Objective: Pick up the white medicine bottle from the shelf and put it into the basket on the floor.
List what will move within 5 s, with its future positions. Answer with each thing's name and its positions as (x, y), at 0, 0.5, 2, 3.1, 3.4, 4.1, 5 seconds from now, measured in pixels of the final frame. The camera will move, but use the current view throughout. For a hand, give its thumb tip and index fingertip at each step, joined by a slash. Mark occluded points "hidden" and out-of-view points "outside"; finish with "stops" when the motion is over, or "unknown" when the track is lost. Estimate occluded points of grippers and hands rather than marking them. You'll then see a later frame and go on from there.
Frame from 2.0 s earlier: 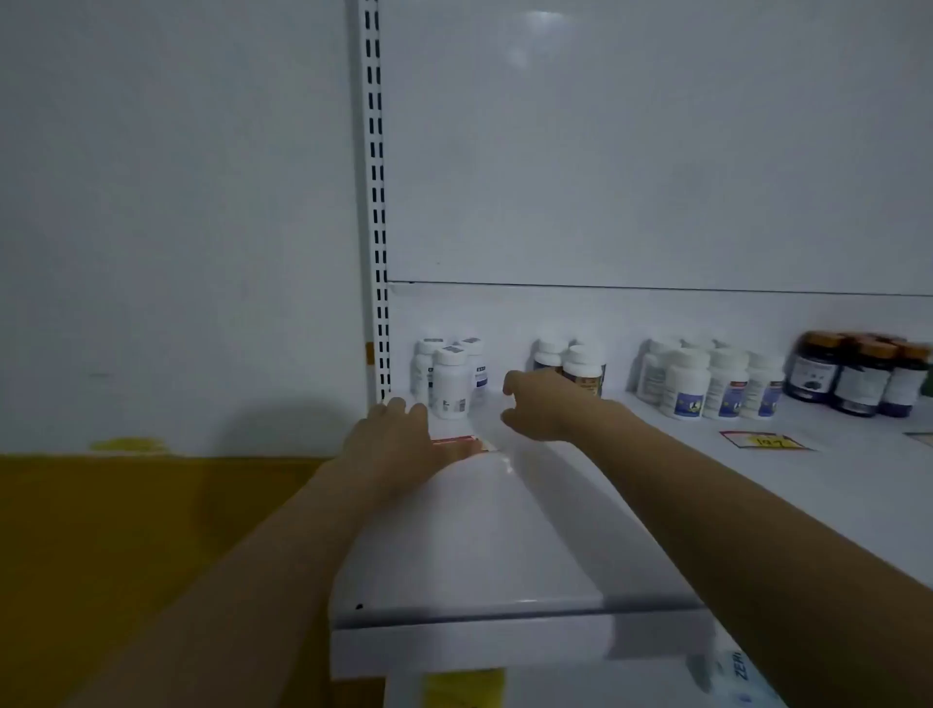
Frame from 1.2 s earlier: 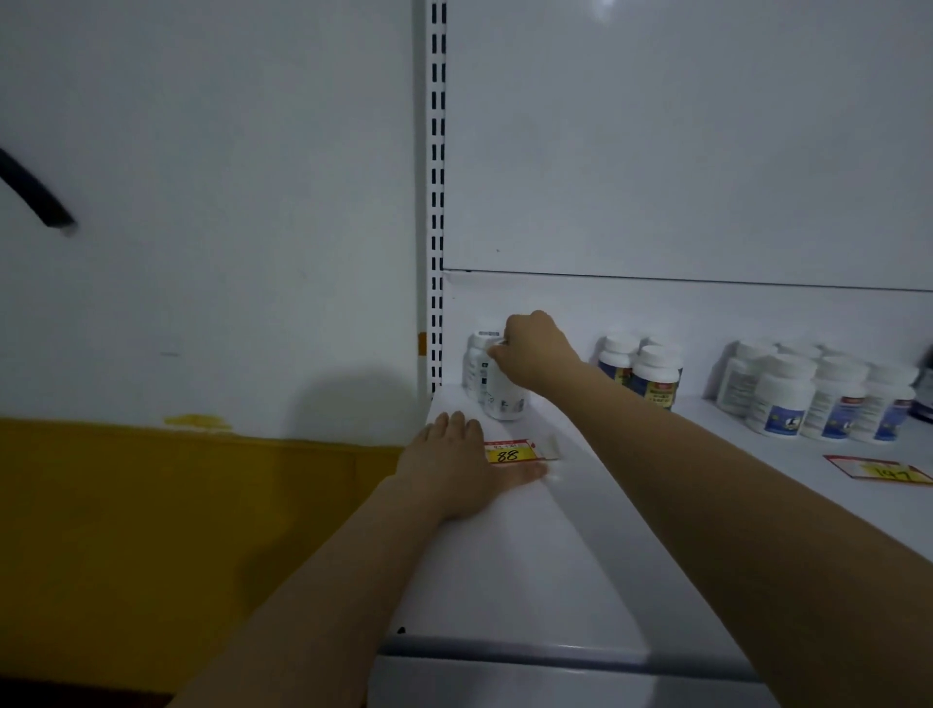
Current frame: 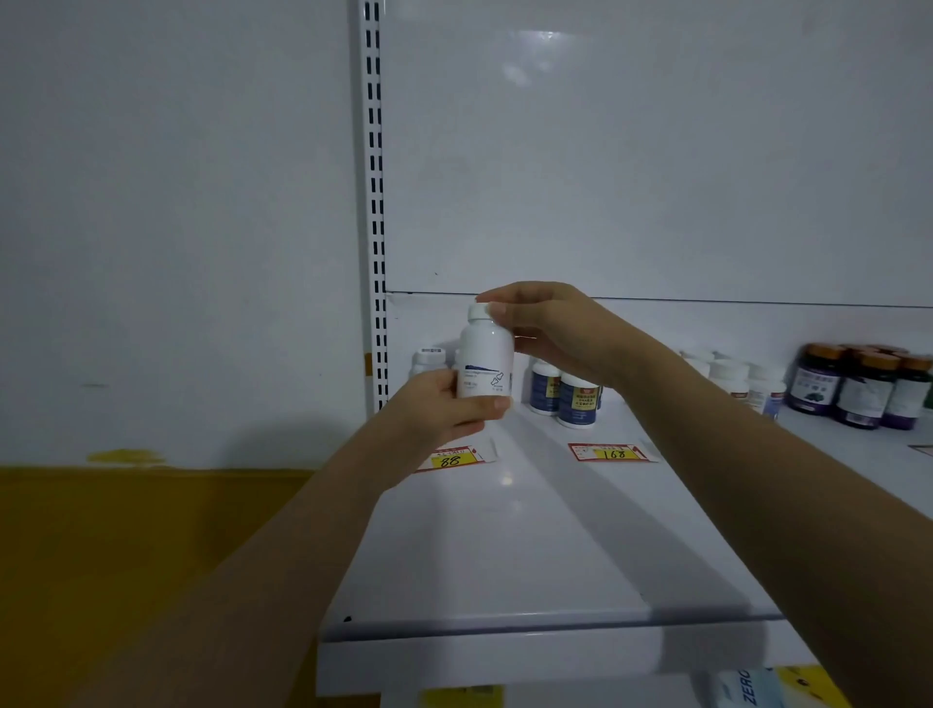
white medicine bottle: (485, 355) (494, 356) (497, 362) (423, 373) (294, 394) outside outside
left hand: (506, 405)/(495, 388) (509, 402)/(495, 382) (512, 406)/(507, 386) (440, 414)/(420, 383) (266, 470)/(236, 437) outside outside
right hand: (489, 310)/(474, 305) (493, 307)/(483, 300) (487, 297)/(493, 324) (411, 333)/(417, 314) (265, 358)/(283, 332) outside outside/(82, 702)

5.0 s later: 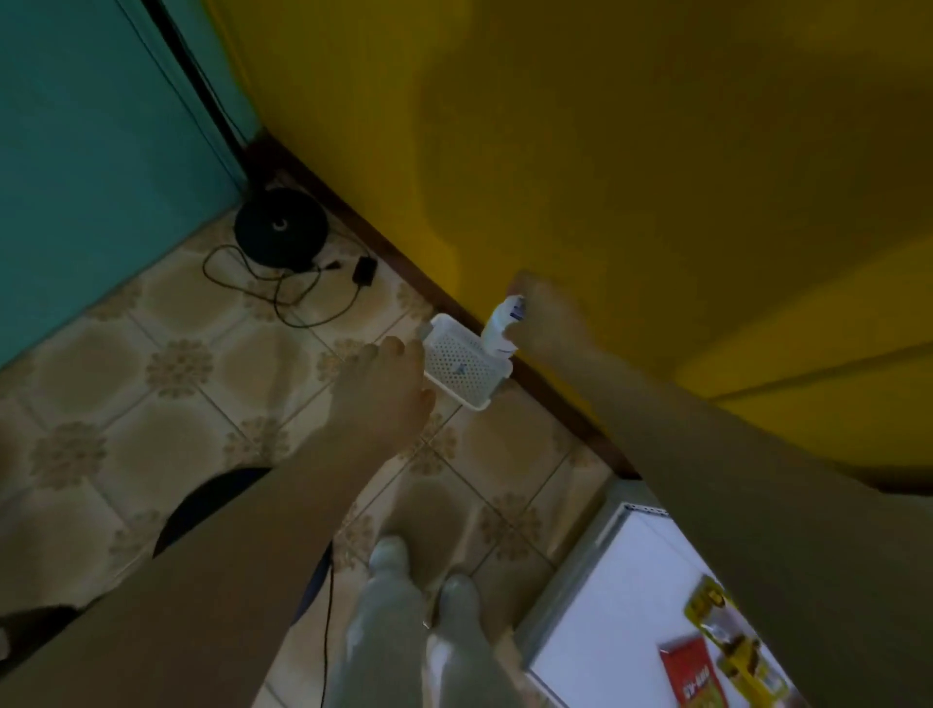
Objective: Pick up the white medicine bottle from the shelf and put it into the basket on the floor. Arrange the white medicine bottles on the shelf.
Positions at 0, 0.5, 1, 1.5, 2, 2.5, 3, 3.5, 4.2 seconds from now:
white medicine bottle: (503, 327) (471, 370) (468, 394) (470, 399) (470, 399) hidden hidden hidden hidden
left hand: (435, 379)/(417, 346) (433, 390)/(424, 370) (433, 409)/(427, 389) (427, 350)/(415, 326) outside unknown
right hand: (516, 319)/(514, 300) (476, 368)/(475, 351) (472, 394)/(472, 381) (485, 315)/(481, 301) unknown

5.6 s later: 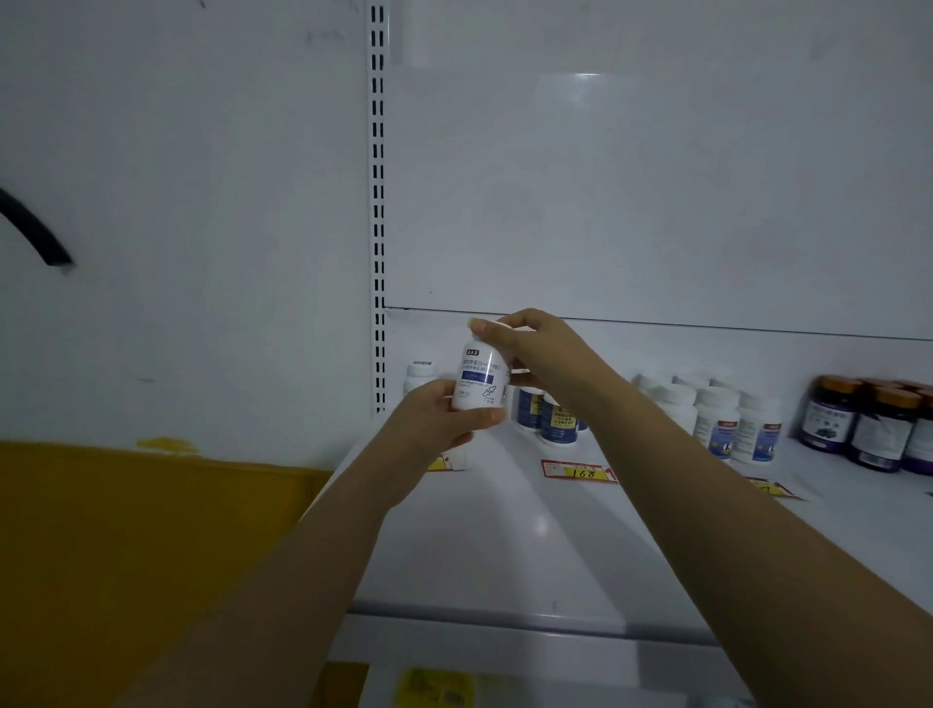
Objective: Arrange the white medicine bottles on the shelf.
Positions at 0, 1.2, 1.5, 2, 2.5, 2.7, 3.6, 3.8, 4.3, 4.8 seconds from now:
white medicine bottle: (483, 371) (484, 379) (486, 384) (480, 380) (470, 380) (447, 374) (480, 386) (472, 377) (472, 388) (452, 387)
left hand: (502, 411)/(485, 388) (508, 419)/(489, 389) (507, 425)/(483, 391) (506, 425)/(475, 387) (488, 415)/(465, 379) (466, 392)/(442, 352) (497, 403)/(484, 396) (505, 413)/(486, 392) (498, 432)/(480, 398) (478, 472)/(419, 422)
right hand: (472, 317)/(488, 324) (494, 332)/(483, 335) (485, 339)/(485, 335) (493, 347)/(490, 342) (472, 372)/(472, 348) (449, 395)/(456, 348) (493, 354)/(484, 358) (493, 349)/(479, 338) (486, 361)/(485, 343) (460, 376)/(464, 350)

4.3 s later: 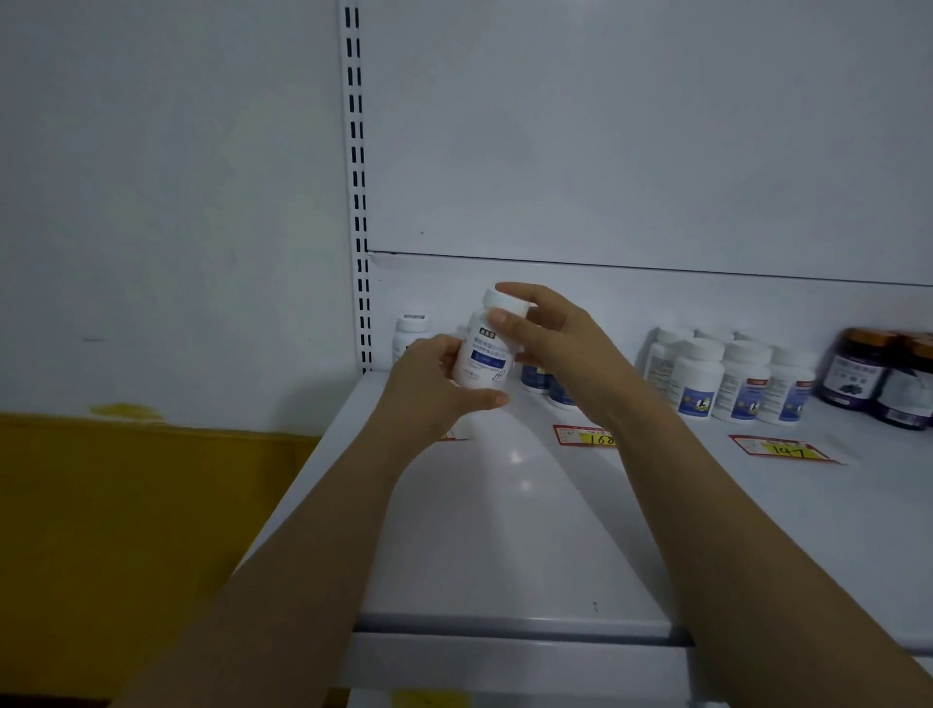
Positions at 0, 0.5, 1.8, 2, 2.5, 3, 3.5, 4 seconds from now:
white medicine bottle: (490, 343) (453, 342) (425, 342) stops
white medicine bottle: (411, 336) (411, 336) (430, 313) (459, 342) (468, 349) (470, 342) (465, 335) (464, 335)
left hand: (508, 395)/(487, 355) (485, 441)/(412, 383) (484, 391)/(445, 350) (474, 395)/(460, 371) (474, 403)/(464, 375) (492, 402)/(485, 368) (491, 389)/(470, 356) (490, 388)/(463, 348)
right hand: (496, 311)/(492, 290) (458, 330)/(461, 301) (407, 265)/(425, 257) (435, 283)/(450, 295) (483, 296)/(469, 300) (480, 299)/(465, 284) (468, 290)/(454, 282) (463, 290)/(452, 300)

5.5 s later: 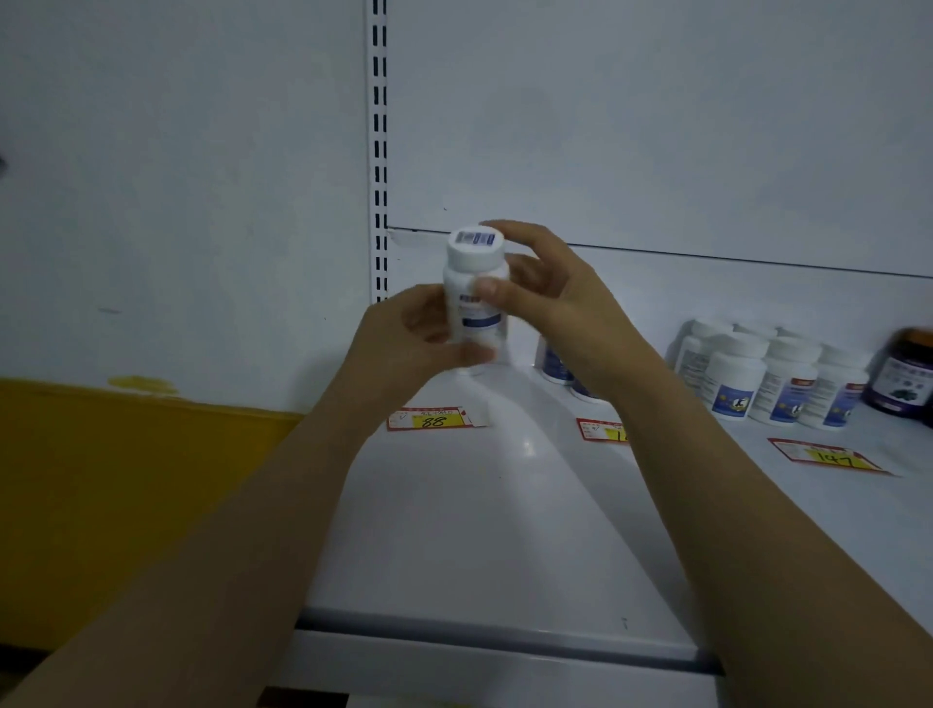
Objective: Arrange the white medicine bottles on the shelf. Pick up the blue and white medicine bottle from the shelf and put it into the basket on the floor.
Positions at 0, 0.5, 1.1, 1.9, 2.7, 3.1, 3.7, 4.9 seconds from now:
white medicine bottle: (477, 289) (497, 347) (481, 331) (424, 334) (448, 334) stops
blue and white medicine bottle: (586, 388) (586, 388) (586, 388) (586, 388) (586, 388) (620, 363) (654, 339) (642, 349)
left hand: (491, 353)/(470, 296) (496, 326)/(504, 359) (500, 390)/(475, 351) (500, 436)/(430, 371) (670, 459)/(602, 377) (677, 463)/(574, 389) (646, 389)/(611, 354) (632, 391)/(589, 344)
right hand: (478, 284)/(479, 237) (492, 284)/(478, 324) (483, 282)/(482, 271) (422, 304)/(425, 286) (606, 314)/(599, 297) (606, 337)/(596, 316) (643, 279)/(621, 284) (632, 310)/(618, 293)

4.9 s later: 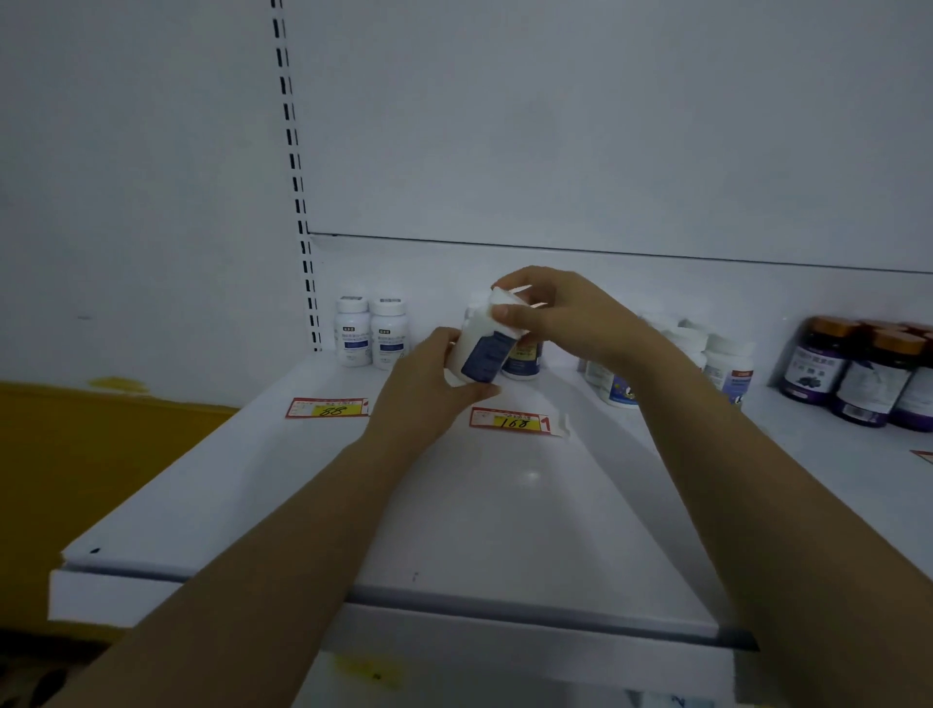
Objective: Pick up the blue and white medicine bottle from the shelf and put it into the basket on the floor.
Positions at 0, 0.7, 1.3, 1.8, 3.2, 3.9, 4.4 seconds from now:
blue and white medicine bottle: (487, 339) (419, 317) outside outside outside (103, 702) (103, 702)
left hand: (502, 379)/(471, 336) (378, 407)/(339, 372) outside outside outside outside (9, 534)/outside
right hand: (492, 304)/(490, 287) (392, 272)/(392, 243) outside outside (154, 707)/(157, 692) (123, 688)/(127, 677) (26, 489)/(25, 479)

